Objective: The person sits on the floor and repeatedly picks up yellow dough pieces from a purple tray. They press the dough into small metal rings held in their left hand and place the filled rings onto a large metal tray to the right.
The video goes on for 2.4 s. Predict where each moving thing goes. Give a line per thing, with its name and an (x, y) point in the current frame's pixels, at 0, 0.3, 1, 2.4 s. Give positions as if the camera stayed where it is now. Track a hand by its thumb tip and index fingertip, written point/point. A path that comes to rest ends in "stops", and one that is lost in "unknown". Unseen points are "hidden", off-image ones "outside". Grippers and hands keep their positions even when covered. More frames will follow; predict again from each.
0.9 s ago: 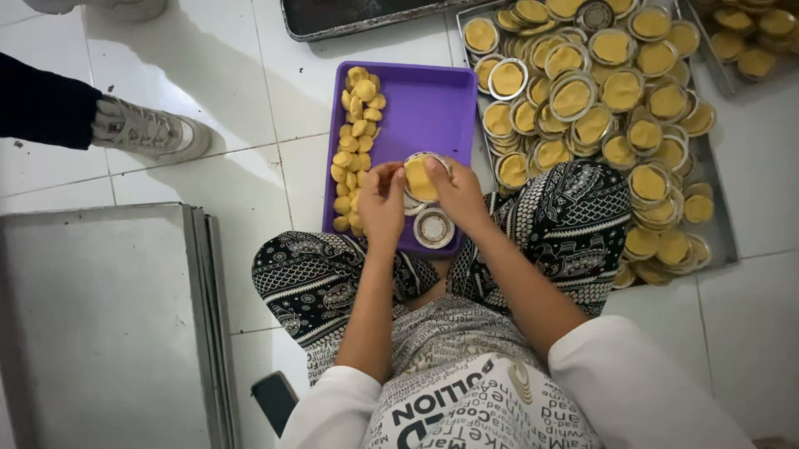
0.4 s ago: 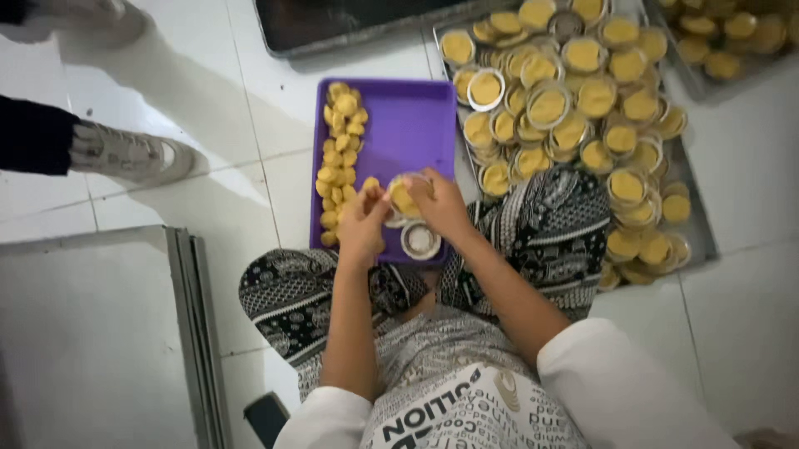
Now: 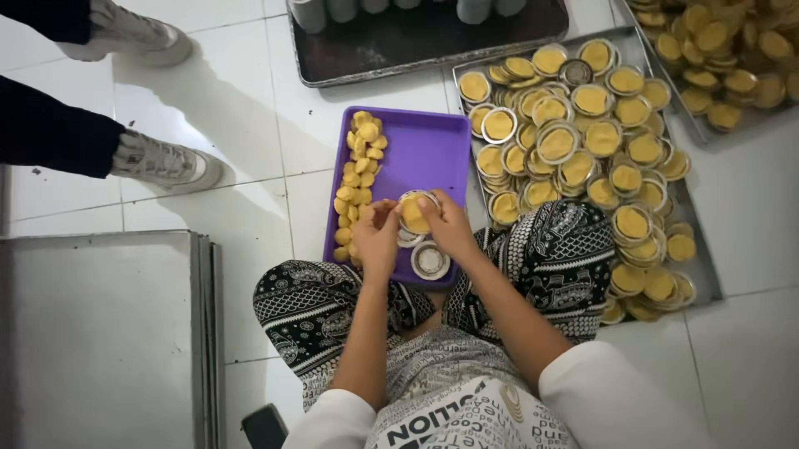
empty metal ring mold: (407, 236) (407, 236) (407, 236) (353, 217)
left hand: (402, 207)/(395, 203) (403, 207)/(397, 203) (408, 209)/(403, 190) (341, 207)/(339, 203)
right hand: (421, 199)/(420, 198) (424, 197)/(422, 198) (437, 204)/(435, 212) (351, 158)/(364, 149)

